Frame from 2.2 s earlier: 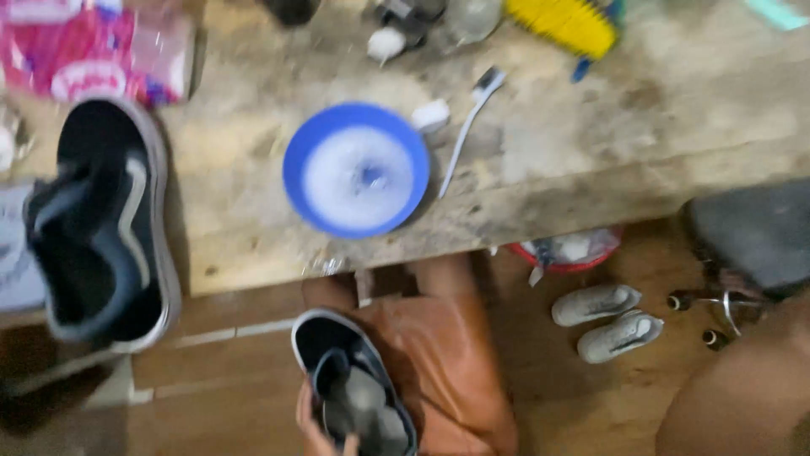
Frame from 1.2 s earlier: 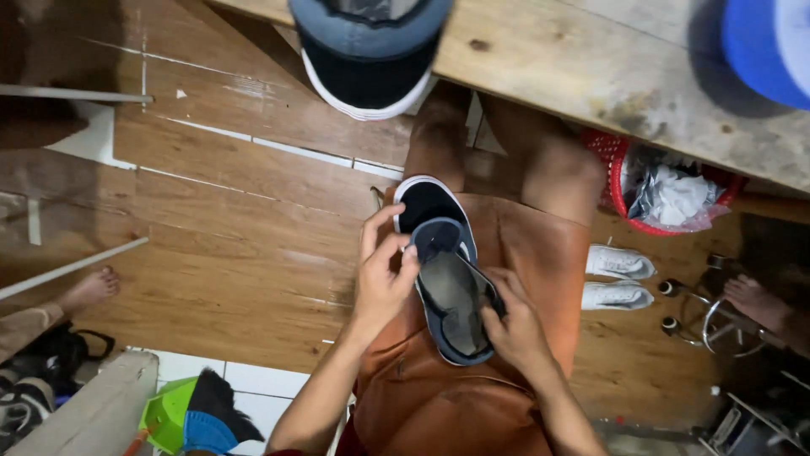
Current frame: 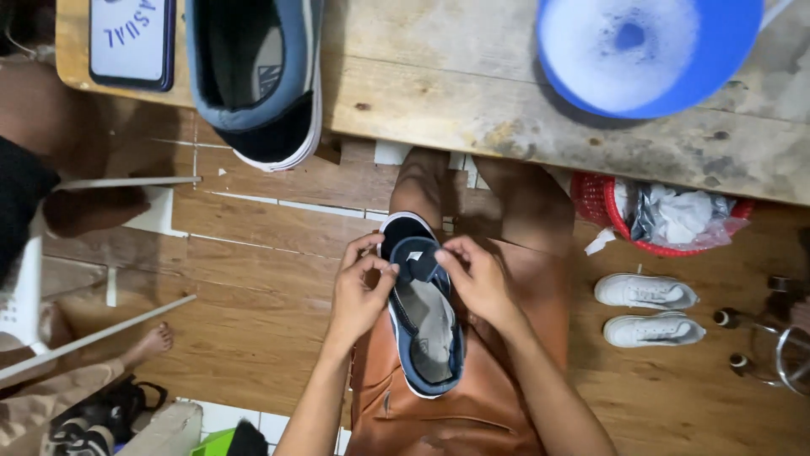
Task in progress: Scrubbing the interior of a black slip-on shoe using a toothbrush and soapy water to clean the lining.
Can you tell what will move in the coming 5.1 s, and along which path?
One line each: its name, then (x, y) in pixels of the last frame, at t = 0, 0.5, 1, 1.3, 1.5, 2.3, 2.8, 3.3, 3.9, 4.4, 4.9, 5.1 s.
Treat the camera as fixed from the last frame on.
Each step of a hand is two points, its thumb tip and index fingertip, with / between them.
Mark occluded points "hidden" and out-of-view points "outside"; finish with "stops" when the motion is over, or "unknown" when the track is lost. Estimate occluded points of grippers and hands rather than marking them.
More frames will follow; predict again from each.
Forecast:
black and blue sneaker: (421, 307) (410, 300) (415, 299) (414, 299) (421, 297) (422, 304) (419, 304) (415, 291) (410, 287) stops
white toothbrush: (776, 11) (776, 11) (776, 11) (776, 11) (776, 11) outside outside (466, 374) (421, 300) (428, 332) (420, 313) (412, 290)
left hand: (397, 267)/(392, 272) (381, 237)/(373, 210) (386, 263)/(349, 200) (378, 240)/(362, 210) (387, 247)/(373, 217) (386, 259)/(384, 208) (388, 244)/(395, 203) (386, 235)/(393, 196) (393, 228)/(404, 193) (394, 230)/(405, 192) (403, 220)/(401, 190) (403, 222)/(402, 193)
right hand: (436, 259)/(444, 253) (447, 330)/(439, 288) (454, 325)/(444, 286) (540, 282)/(538, 260) (799, 55)/outside outside (805, 74)/(801, 20) (505, 418)/(492, 393) (428, 334)/(428, 306) (431, 359)/(431, 345) (428, 349)/(423, 326) (423, 325)/(419, 305)

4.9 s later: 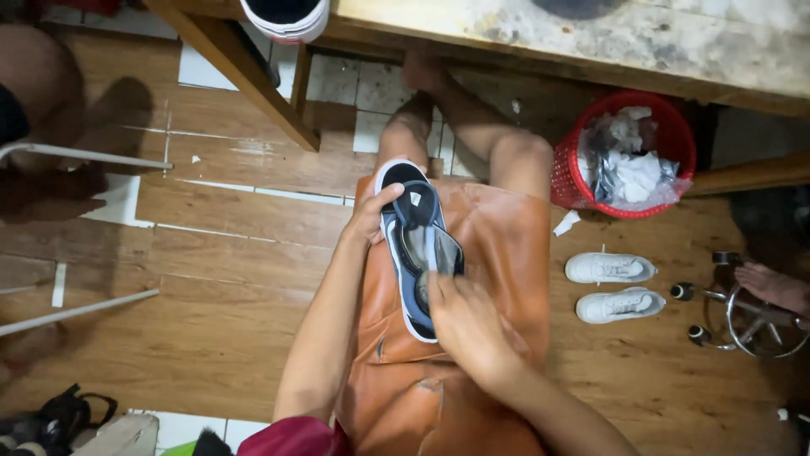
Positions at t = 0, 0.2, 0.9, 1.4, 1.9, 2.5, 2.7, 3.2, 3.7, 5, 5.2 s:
white toothbrush: (432, 256) (421, 235) (424, 239) (426, 265) (432, 278) (434, 276) (430, 240) (653, 162) outside (423, 275) (436, 275)
right hand: (442, 292)/(434, 272) (435, 269)/(428, 252) (435, 281)/(437, 252) (437, 301)/(439, 281) (446, 311)/(446, 294) (449, 310)/(449, 297) (447, 279)/(449, 267) (693, 215)/(691, 176) outside (440, 304)/(439, 283) (447, 307)/(447, 288)

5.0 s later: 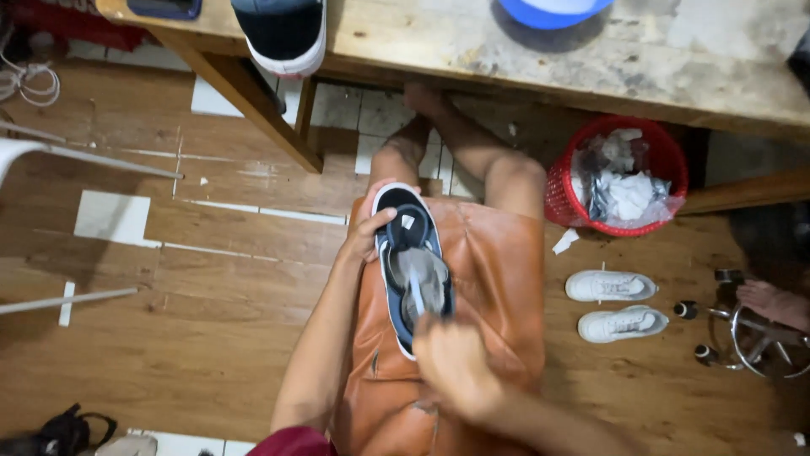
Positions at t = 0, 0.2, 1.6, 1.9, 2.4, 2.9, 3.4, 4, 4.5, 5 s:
white toothbrush: (418, 298) (431, 298) (422, 279) (408, 278) (403, 262) (405, 297) (405, 260) (407, 260) (411, 294) (404, 268)
right hand: (433, 327)/(433, 306) (441, 329)/(441, 311) (432, 314)/(427, 292) (419, 316)/(416, 292) (416, 299)/(412, 275) (419, 327)/(415, 312) (423, 291)/(415, 270) (423, 290)/(416, 265) (429, 328)/(422, 295) (421, 296)/(413, 271)

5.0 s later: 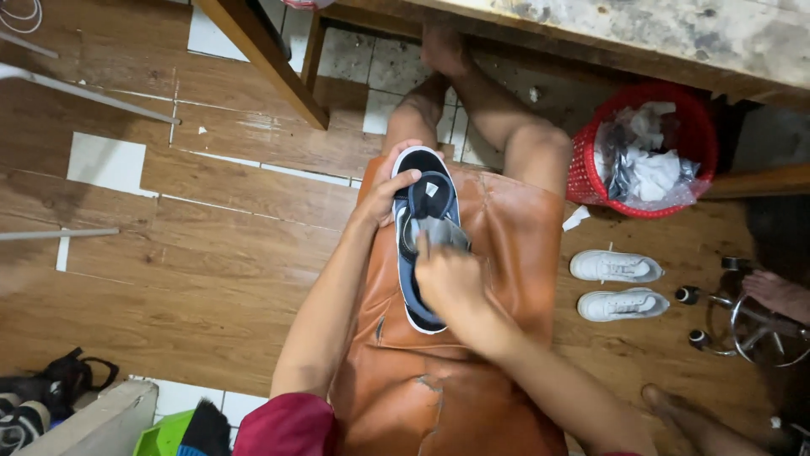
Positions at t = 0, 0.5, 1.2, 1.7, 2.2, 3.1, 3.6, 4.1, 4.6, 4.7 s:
black and blue sneaker: (427, 238) (418, 232) (429, 234) (438, 213) (438, 212) (440, 207) stops
white toothbrush: (416, 232) (413, 234) (429, 243) (427, 228) (432, 227) (425, 211) (432, 212) (428, 215) (433, 220) (435, 221)
left hand: (419, 171)/(419, 138) (409, 176)/(410, 139) (418, 188)/(417, 156) (429, 173)/(428, 136) (428, 169)/(426, 133) (438, 161)/(431, 125) (429, 163)/(427, 125) stops
right hand: (433, 263)/(427, 236) (428, 274)/(428, 237) (432, 292)/(436, 254) (435, 268)/(434, 231) (447, 275)/(442, 232) (440, 243)/(431, 216) (446, 253)/(437, 215) (440, 250)/(433, 210) (441, 242)/(434, 202) (455, 270)/(445, 226)

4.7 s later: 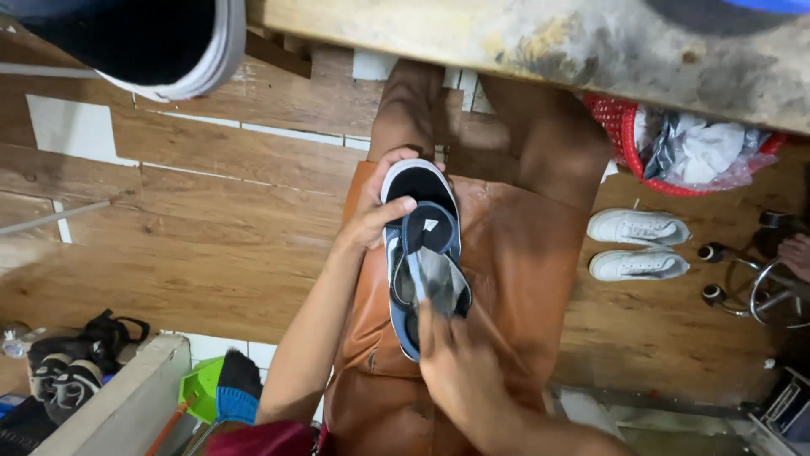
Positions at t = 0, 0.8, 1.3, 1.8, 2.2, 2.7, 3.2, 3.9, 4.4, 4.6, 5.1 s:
white toothbrush: (416, 279) (413, 277) (412, 277) (411, 277) (415, 282) (414, 272) (410, 281) (410, 270) (411, 298) (415, 298) (426, 297)
right hand: (436, 336)/(427, 289) (427, 327)/(419, 284) (413, 271)/(411, 246) (429, 319)/(415, 280) (433, 336)/(422, 291) (428, 309)/(423, 272) (432, 334)/(418, 287) (425, 317)/(415, 277) (429, 354)/(415, 309) (410, 278)/(405, 254) (424, 305)/(421, 266)

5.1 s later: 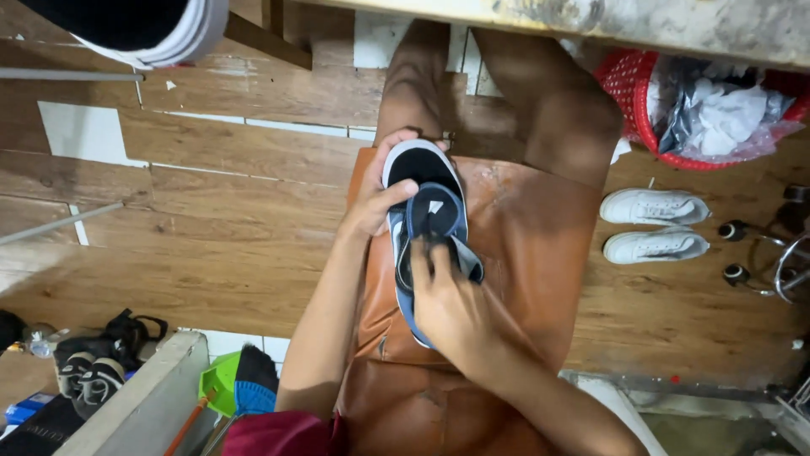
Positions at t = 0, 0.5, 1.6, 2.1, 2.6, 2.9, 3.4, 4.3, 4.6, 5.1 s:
white toothbrush: (430, 276) (441, 274) hidden (429, 274) (424, 252) (427, 270) (423, 250) (417, 275) (415, 263) hidden
left hand: (417, 194)/(415, 138) (412, 190)/(414, 137) (391, 163)/(417, 141) (383, 162)/(413, 144) (389, 162)/(414, 141) (385, 160)/(413, 142) (394, 160)/(420, 142) (382, 159)/(410, 137) (374, 152)/(412, 138) (387, 160)/(418, 144)
right hand: (429, 284)/(424, 245) (459, 333)/(458, 296) (423, 275)/(420, 236) (455, 338)/(442, 288) (443, 306)/(435, 265) (446, 334)/(436, 287) (435, 308)/(430, 262) (438, 320)/(421, 285) (430, 300)/(419, 267) (418, 282)/(414, 248)

